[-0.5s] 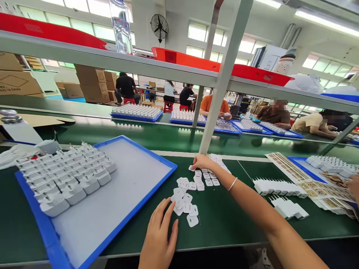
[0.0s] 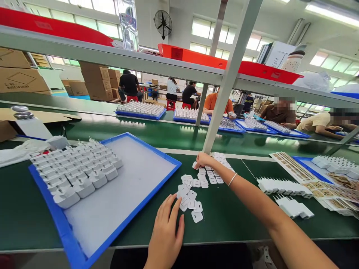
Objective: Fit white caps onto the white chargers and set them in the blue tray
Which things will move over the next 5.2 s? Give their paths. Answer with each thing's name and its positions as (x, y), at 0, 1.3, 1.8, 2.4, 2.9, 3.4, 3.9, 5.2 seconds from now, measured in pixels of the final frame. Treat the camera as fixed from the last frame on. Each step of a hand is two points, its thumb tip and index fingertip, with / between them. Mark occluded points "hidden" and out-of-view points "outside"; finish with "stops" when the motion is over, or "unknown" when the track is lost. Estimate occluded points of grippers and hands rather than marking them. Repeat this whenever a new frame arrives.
pair of white chargers: (298, 208) (298, 199) (298, 199) (285, 200) (223, 238) (219, 254) outside (225, 258)
thin stack of white caps: hidden hidden hidden (227, 214) (214, 220) (212, 226) (218, 236) (219, 228)
right hand: (191, 164)/(192, 164) (294, 202)/(304, 193) (297, 197)/(298, 192) (284, 210)/(299, 189) (216, 247)/(218, 198) (219, 224)/(212, 230) (224, 235)/(229, 234) (229, 223)/(231, 233)

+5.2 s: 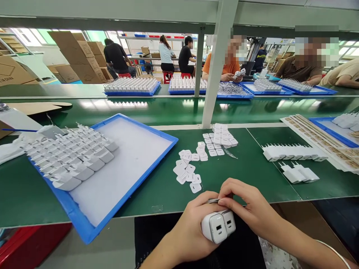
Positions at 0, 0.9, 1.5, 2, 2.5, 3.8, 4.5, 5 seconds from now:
pair of white chargers: (218, 226) (210, 216) (216, 217) (208, 217) (209, 225) (211, 223) (210, 218) (213, 219)
thin stack of white caps: (213, 201) (205, 195) (206, 199) (199, 197) (202, 204) (204, 202) (204, 197) (208, 197)
white square cap: hidden (222, 204) (224, 204) (230, 215) (220, 217) (219, 213) (219, 211) (223, 216)
left hand: (225, 235)/(234, 218) (224, 221)/(223, 201) (217, 215)/(221, 196) (217, 217)/(215, 195) (215, 218)/(218, 201) (215, 217)/(220, 200) (227, 230)/(221, 200) (234, 238)/(226, 205)
right hand: (222, 197)/(225, 207) (242, 212)/(224, 207) (225, 203)/(224, 195) (228, 216)/(231, 220) (219, 223)/(230, 226) (217, 215)/(232, 224) (217, 212)/(232, 222) (222, 206)/(234, 222)

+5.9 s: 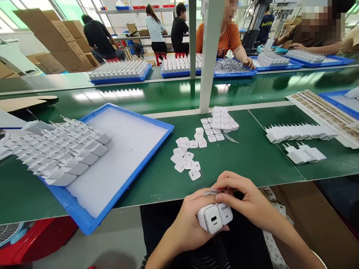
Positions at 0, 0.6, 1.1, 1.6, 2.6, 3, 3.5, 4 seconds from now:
pair of white chargers: (215, 217) (214, 207) (214, 202) (212, 200) (213, 199) (212, 200) (213, 199) (210, 196)
thin stack of white caps: (210, 193) (211, 187) (211, 185) (207, 183) (206, 185) (206, 185) (206, 185) (203, 182)
white square cap: (225, 213) (224, 205) (223, 201) (221, 198) (219, 189) stops
white square cap: hidden hidden hidden (228, 186) (217, 209) (216, 209) (215, 207) (211, 203)
left hand: (233, 234)/(229, 204) (230, 223)/(227, 196) (230, 219)/(225, 192) (227, 209)/(222, 186) (216, 198)/(216, 180) (215, 199)/(215, 181) (213, 197)/(216, 181) (214, 196)/(216, 181)
right hand: (217, 191)/(213, 196) (222, 184)/(223, 191) (222, 181)/(221, 186) (235, 187)/(233, 186) (219, 205)/(227, 218) (218, 203)/(227, 217) (215, 199)/(225, 216) (212, 198)/(229, 218)

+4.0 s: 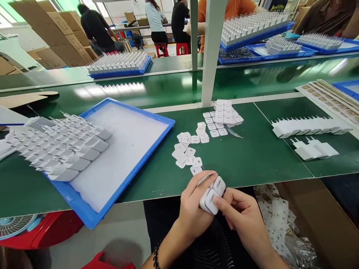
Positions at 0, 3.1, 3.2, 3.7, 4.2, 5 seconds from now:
pair of white chargers: (212, 196) hidden hidden (104, 158) stops
pair of white chargers: (322, 149) (338, 116) (308, 123) (221, 200) (208, 192) (221, 209)
thin stack of white caps: (204, 179) (192, 156) (204, 154) (216, 175) (199, 172) (204, 188)
white square cap: hidden hidden hidden hidden (234, 164) (228, 193)
left hand: (216, 193)/(218, 178) (199, 173)/(211, 156) (211, 174)/(221, 153) (229, 202)/(238, 182) (218, 195)/(218, 175) (215, 199)/(221, 182)
right hand: (214, 197)/(231, 216) (325, 124)/(358, 103) (303, 136)/(327, 107) (223, 189)/(216, 164) (239, 165)/(232, 169) (234, 189)/(238, 203)

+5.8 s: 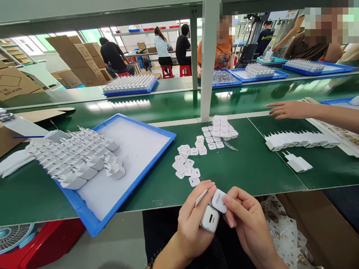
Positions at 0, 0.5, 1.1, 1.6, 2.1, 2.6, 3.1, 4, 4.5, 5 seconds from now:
pair of white chargers: (213, 211) (214, 213) (210, 207) (210, 209) (213, 217) (210, 209) (208, 202) (211, 204) stops
thin stack of white caps: (201, 197) (201, 197) (201, 189) (200, 191) (204, 191) (207, 190) (200, 185) (203, 190) stops
white square cap: (220, 201) (220, 201) (217, 199) (217, 200) (221, 215) (218, 205) (215, 194) stops
white square cap: hidden hidden hidden hidden hidden (219, 185) (230, 197) (210, 210) stops
left hand: (209, 207)/(215, 190) (214, 208)/(217, 191) (220, 206)/(218, 189) (220, 208)/(219, 191) (226, 230)/(224, 208) (221, 220)/(221, 197) (215, 202)/(215, 184) (209, 202)/(215, 185) stops
right hand: (224, 195)/(231, 213) (221, 195)/(231, 213) (221, 191)/(229, 207) (211, 198)/(231, 207) (211, 192)/(207, 202) (218, 184)/(222, 188) (231, 198)/(230, 190) (213, 204)/(223, 221) (213, 206)/(227, 225) (210, 208)/(225, 223)

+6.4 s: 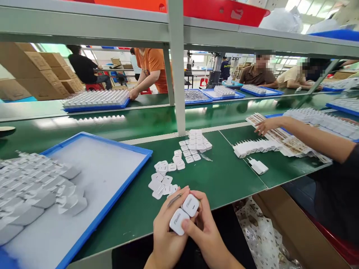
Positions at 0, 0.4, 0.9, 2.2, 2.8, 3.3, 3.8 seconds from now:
pair of white chargers: (185, 214) (179, 220) (178, 222) (2, 254) (22, 242) (36, 233) (36, 233)
single white charger: (259, 167) (259, 167) (259, 167) (259, 167) (259, 167) (246, 169) (175, 216)
thin stack of white caps: (174, 200) (174, 203) (174, 204) hidden hidden (145, 195) hidden
left hand: (192, 212)/(189, 193) (195, 219)/(191, 198) (196, 223)/(189, 198) (32, 253)/(53, 244) unknown
right hand: (184, 221)/(187, 196) (176, 235)/(186, 203) (174, 235)/(185, 201) (168, 248)/(166, 225) (225, 184)/(223, 176) (244, 172)/(250, 171) (215, 164)/(217, 160)

